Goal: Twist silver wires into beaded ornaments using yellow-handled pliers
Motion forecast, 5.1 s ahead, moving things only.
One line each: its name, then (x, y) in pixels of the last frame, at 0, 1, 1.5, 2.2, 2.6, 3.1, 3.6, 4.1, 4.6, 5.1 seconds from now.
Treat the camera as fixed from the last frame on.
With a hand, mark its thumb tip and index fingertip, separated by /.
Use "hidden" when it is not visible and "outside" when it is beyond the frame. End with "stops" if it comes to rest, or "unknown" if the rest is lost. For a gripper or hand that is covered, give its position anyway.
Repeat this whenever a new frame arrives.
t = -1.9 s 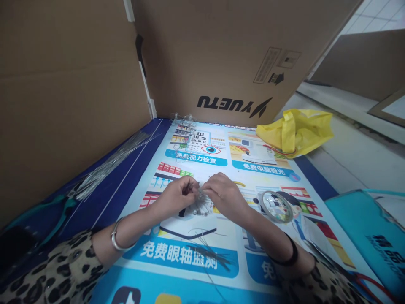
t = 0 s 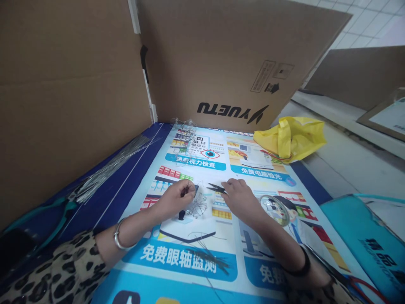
silver wire beaded ornament: (198, 204) (198, 204) (198, 206) (198, 208) (199, 207) (200, 209) (198, 210) (198, 213) stops
yellow-handled pliers: (224, 190) (226, 192) (220, 198) (215, 198) (216, 198) (215, 199) (215, 201) (214, 200) (215, 201) (214, 204)
left hand: (193, 194)/(192, 196) (190, 194)/(191, 195) (190, 195)/(191, 197) (189, 201)/(193, 201) (191, 200)/(193, 199) (191, 201)/(193, 202) (193, 202)/(194, 203) (192, 201)/(194, 204) (191, 202)/(194, 205) (190, 204)/(194, 207)
right hand: (224, 194)/(222, 186) (222, 192)/(223, 192) (213, 200)/(214, 195) (211, 201)/(212, 197) (213, 200)/(214, 196) (209, 200)/(211, 198) (209, 204)/(212, 202) (220, 199)/(218, 198) (220, 199)/(218, 199) (215, 205)/(217, 203)

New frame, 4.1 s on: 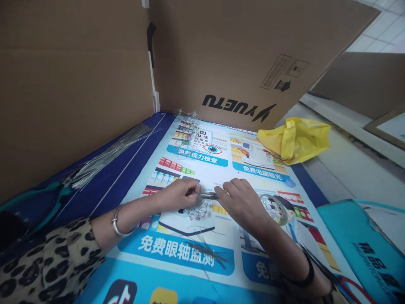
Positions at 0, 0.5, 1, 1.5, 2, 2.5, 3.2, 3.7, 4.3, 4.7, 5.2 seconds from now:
left hand: (193, 195)/(195, 198) (193, 196)/(196, 199) (192, 198)/(196, 201) (194, 200)/(195, 203) (192, 201)/(194, 203) (195, 198)/(195, 200) (197, 198)/(195, 201) (195, 196)/(194, 199) (194, 195)/(194, 198) (197, 196)/(195, 198) (202, 195)/(198, 197)
right hand: (222, 195)/(219, 194) (221, 195)/(219, 195) (216, 200)/(218, 198) (216, 202)/(217, 196) (214, 203)/(216, 202) (212, 204)/(217, 210) (212, 206)/(214, 208) (215, 205)/(218, 202) (219, 202)/(220, 200) (216, 203)/(220, 203) (214, 201)/(218, 208)

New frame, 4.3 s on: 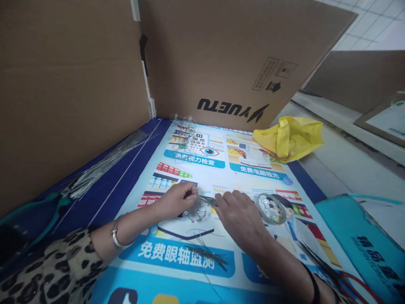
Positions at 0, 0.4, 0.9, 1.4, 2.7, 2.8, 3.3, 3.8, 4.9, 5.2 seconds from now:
silver wire beaded ornament: (196, 209) (196, 209) (195, 208) (194, 209) (196, 212) (197, 213) (196, 214) (194, 217) stops
left hand: (192, 199)/(192, 201) (195, 199)/(193, 202) (199, 198)/(195, 200) (199, 199)/(193, 201) (197, 203)/(195, 204) (197, 202)/(195, 204) (196, 203)/(195, 205) (195, 205)/(194, 208) stops

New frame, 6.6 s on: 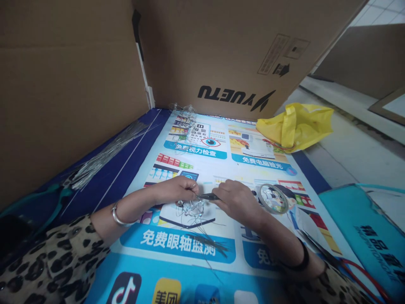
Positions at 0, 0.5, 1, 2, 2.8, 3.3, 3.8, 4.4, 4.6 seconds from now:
left hand: (197, 199)/(195, 202) (200, 192)/(195, 195) stops

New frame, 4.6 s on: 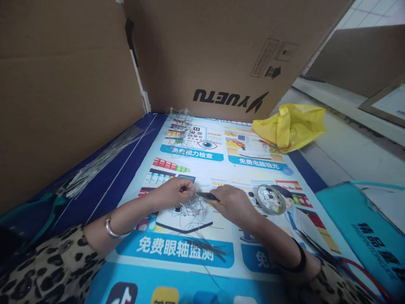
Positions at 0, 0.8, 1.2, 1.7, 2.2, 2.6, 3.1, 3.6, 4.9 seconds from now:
right hand: (208, 200)/(213, 200) (210, 201)/(213, 202) (211, 200)/(216, 200) (216, 200)/(217, 199) (222, 199)/(218, 200) (222, 202)/(217, 202) (223, 201)/(218, 203) (218, 202)/(218, 203) (225, 201)/(220, 203)

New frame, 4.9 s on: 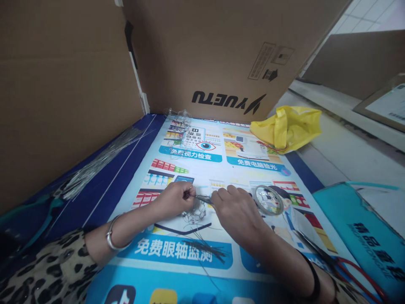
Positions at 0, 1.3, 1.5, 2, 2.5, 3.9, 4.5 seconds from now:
yellow-handled pliers: (211, 200) (216, 198) (227, 188) (217, 196) (215, 211) (222, 190) (218, 190)
left hand: (189, 200)/(191, 201) (190, 195)/(190, 198) (190, 195)/(190, 199) (190, 194)/(191, 198) (190, 193)/(189, 198) (202, 205)/(199, 202) (202, 195)/(197, 207)
right hand: (223, 201)/(219, 204) (212, 201)/(218, 204) (216, 191)/(219, 191) (209, 198)/(209, 203) (216, 202)/(206, 202) (213, 193)/(214, 196) (210, 195)/(212, 199)

